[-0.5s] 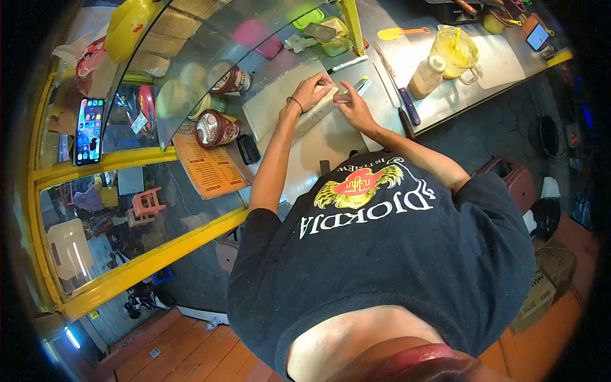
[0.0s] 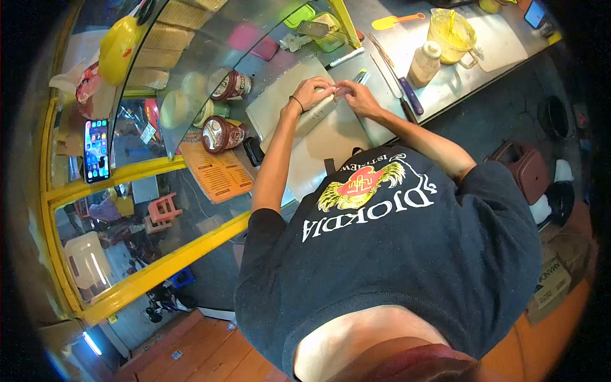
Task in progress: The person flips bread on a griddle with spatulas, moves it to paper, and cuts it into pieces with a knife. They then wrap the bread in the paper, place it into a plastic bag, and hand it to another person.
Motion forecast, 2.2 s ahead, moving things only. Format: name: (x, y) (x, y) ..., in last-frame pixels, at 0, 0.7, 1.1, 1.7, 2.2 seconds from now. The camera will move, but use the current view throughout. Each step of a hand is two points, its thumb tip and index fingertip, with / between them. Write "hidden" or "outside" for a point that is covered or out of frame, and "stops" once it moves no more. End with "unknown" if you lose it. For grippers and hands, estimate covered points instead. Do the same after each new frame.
paper-wrapped bread parcel: (315, 114) (314, 115) (315, 114) (295, 123) (312, 122)
small blue-green stapler: (360, 77) (342, 95) (340, 95) (353, 81) (353, 81)
left hand: (332, 86)/(330, 86) (334, 88)/(330, 86) (334, 83)/(327, 80) (290, 140)/(292, 140) (297, 90)/(306, 94)
right hand: (346, 93)/(337, 83) (340, 99)/(339, 85) (336, 97)/(334, 87) (323, 104)/(320, 98) (309, 96)/(308, 84)

